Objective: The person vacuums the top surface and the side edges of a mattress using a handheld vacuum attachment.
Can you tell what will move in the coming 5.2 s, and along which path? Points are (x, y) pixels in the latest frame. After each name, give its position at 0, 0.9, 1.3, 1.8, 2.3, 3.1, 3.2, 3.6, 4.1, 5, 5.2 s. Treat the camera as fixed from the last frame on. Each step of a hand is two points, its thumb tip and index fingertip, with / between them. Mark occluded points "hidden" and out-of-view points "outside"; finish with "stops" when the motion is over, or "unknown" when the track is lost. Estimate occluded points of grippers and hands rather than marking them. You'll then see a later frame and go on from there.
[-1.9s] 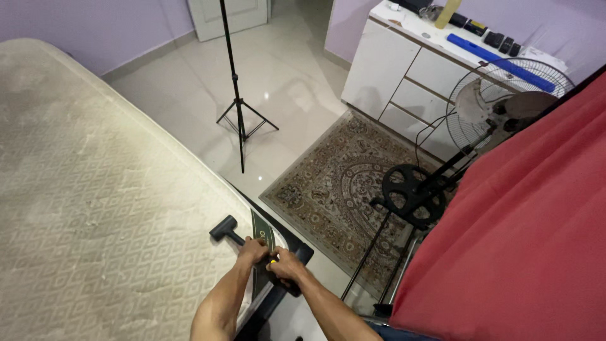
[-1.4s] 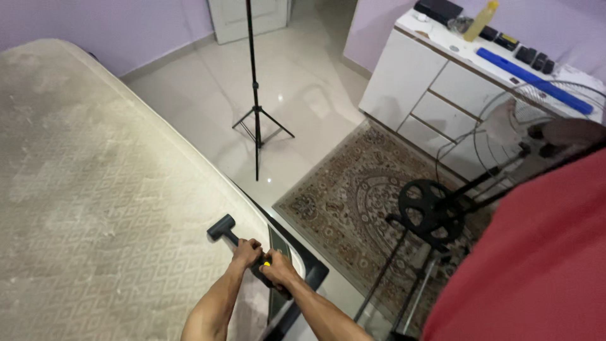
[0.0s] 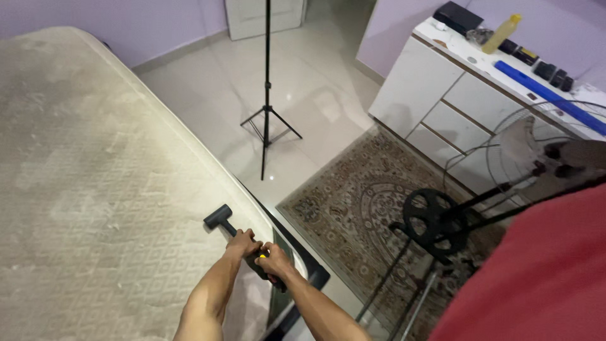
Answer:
black handheld vacuum: (252, 256) (285, 270) (262, 227) (250, 200) (282, 228) (337, 293) (336, 295) (311, 289) (277, 273) (329, 326) (335, 329)
left hand: (262, 244)/(252, 234) (290, 259)/(282, 247) (268, 220)/(262, 214) (256, 195)/(250, 189) (285, 223)/(281, 215) (343, 284)/(334, 273) (343, 287)/(334, 276) (317, 278)/(310, 268) (280, 263)/(278, 253) (324, 321)/(330, 303) (329, 333)/(337, 308)
right hand: (257, 260)/(262, 250) (293, 278)/(296, 268) (269, 228)/(272, 221) (254, 199)/(257, 195) (290, 233)/(293, 226) (356, 302)/(354, 294) (356, 304)/(355, 296) (327, 297)/(328, 287) (283, 283)/(289, 272) (344, 340)/(345, 329) outside/(352, 335)

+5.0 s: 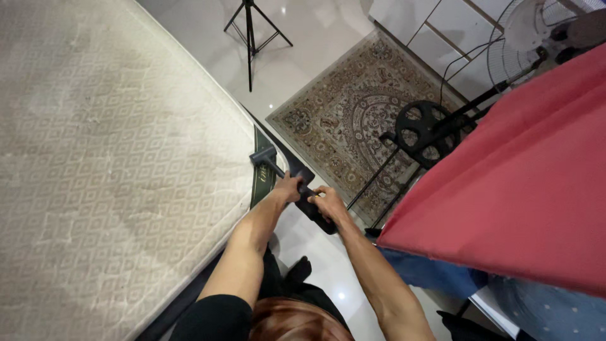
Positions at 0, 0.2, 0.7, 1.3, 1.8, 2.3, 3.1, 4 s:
black handheld vacuum: (300, 194) (305, 196) (265, 194) (215, 189) (256, 207) (294, 232) (221, 185) (251, 208)
left hand: (297, 194)/(304, 181) (301, 202)/(309, 183) (260, 199)/(269, 181) (215, 198)/(224, 178) (251, 213)/(262, 195) (288, 235)/(298, 217) (221, 193)/(230, 175) (247, 215)/(255, 195)
right hand: (310, 199)/(313, 194) (315, 204)/(318, 197) (271, 203)/(276, 194) (214, 206)/(223, 193) (261, 224)/(268, 212) (305, 249)/(308, 238) (225, 201)/(232, 187) (255, 227)/(263, 215)

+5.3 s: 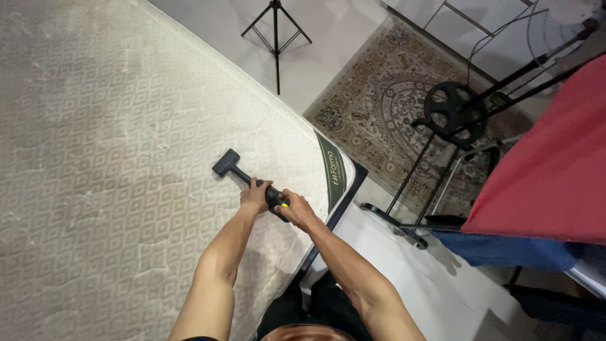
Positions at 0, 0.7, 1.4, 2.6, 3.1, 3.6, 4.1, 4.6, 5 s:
black handheld vacuum: (269, 194) (316, 220) (354, 249) (249, 225) (307, 237) (316, 273) (264, 259) (267, 241) (331, 266)
left hand: (266, 205)/(271, 182) (308, 235)/(314, 209) (345, 261)/(351, 232) (256, 245)/(253, 210) (311, 254)/(307, 224) (316, 294)/(318, 256) (266, 277)/(269, 242) (271, 260)/(269, 228) (331, 283)/(331, 253)
right hand: (277, 209)/(281, 199) (332, 237)/(333, 224) (371, 268)/(372, 254) (258, 242)/(264, 229) (323, 255)/(325, 243) (331, 297)/(333, 282) (275, 281)/(280, 264) (280, 262)/(283, 247) (350, 293)/(351, 276)

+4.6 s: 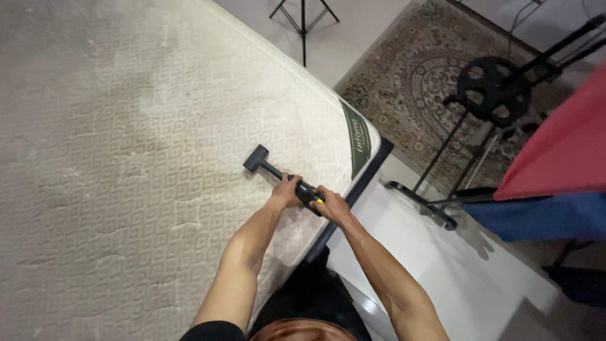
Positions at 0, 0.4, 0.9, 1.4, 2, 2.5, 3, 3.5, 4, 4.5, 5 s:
black handheld vacuum: (299, 188) (361, 216) (384, 234) (300, 202) (296, 215) (372, 245) (366, 243) (258, 216) (231, 226) (298, 269) (338, 289)
left hand: (302, 208)/(301, 179) (360, 234)/(360, 206) (382, 253)/(386, 223) (302, 224)/(304, 192) (299, 233)/(300, 203) (370, 263)/(373, 232) (368, 260)/(368, 231) (268, 230)/(262, 205) (240, 242)/(239, 214) (298, 282)/(301, 255) (334, 310)/(345, 276)
right hand: (312, 205)/(316, 192) (380, 239)/(381, 225) (407, 259)/(407, 243) (313, 222)/(316, 208) (307, 240)/(313, 225) (392, 271)/(396, 256) (391, 268)/(392, 252) (269, 236)/(275, 222) (236, 250)/(245, 236) (311, 296)/(318, 279) (356, 317)/(360, 298)

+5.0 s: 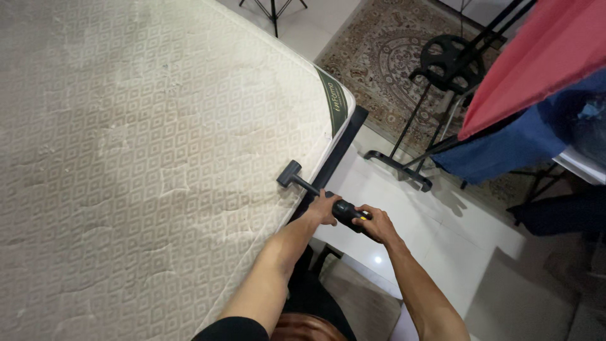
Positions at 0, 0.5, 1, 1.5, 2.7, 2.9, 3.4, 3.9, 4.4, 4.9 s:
black handheld vacuum: (336, 206) (277, 182) (203, 149) (209, 154) (320, 218) (297, 208) (204, 169) (190, 165) (261, 195) (325, 222)
left hand: (334, 227)/(341, 198) (283, 203)/(283, 176) (217, 168)/(210, 143) (219, 174)/(217, 150) (323, 235)/(326, 209) (301, 225)/(302, 200) (217, 196)/(214, 164) (204, 184)/(200, 160) (267, 213)/(268, 190) (329, 239)/(332, 210)
right hand: (354, 222)/(356, 209) (290, 193)/(293, 183) (207, 161)/(214, 151) (219, 168)/(225, 157) (339, 234)/(339, 218) (314, 225)/(316, 209) (211, 183)/(214, 171) (195, 178)/(200, 167) (272, 210)/(271, 196) (341, 237)/(339, 222)

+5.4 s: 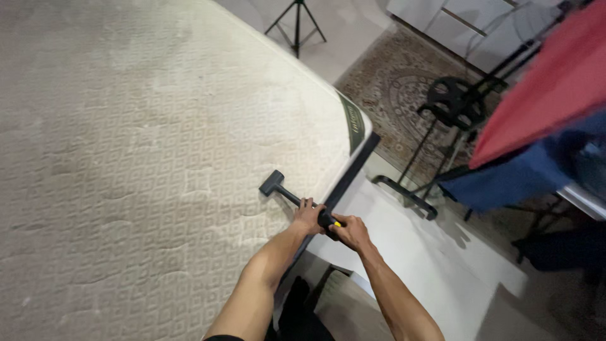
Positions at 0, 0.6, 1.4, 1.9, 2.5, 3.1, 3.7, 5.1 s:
black handheld vacuum: (320, 215) (211, 173) (272, 201) (339, 229) (284, 212) (220, 180) (248, 202) (248, 212)
left hand: (323, 234)/(324, 207) (233, 193)/(226, 170) (283, 217)/(281, 198) (349, 243)/(343, 217) (297, 223)/(295, 204) (231, 192)/(233, 171) (249, 218)/(256, 195) (255, 225)/(259, 202)
right hand: (332, 228)/(331, 216) (224, 185)/(225, 175) (286, 213)/(284, 204) (354, 237)/(348, 229) (294, 221)/(296, 209) (226, 186)/(230, 179) (257, 208)/(264, 204) (255, 220)/(263, 219)

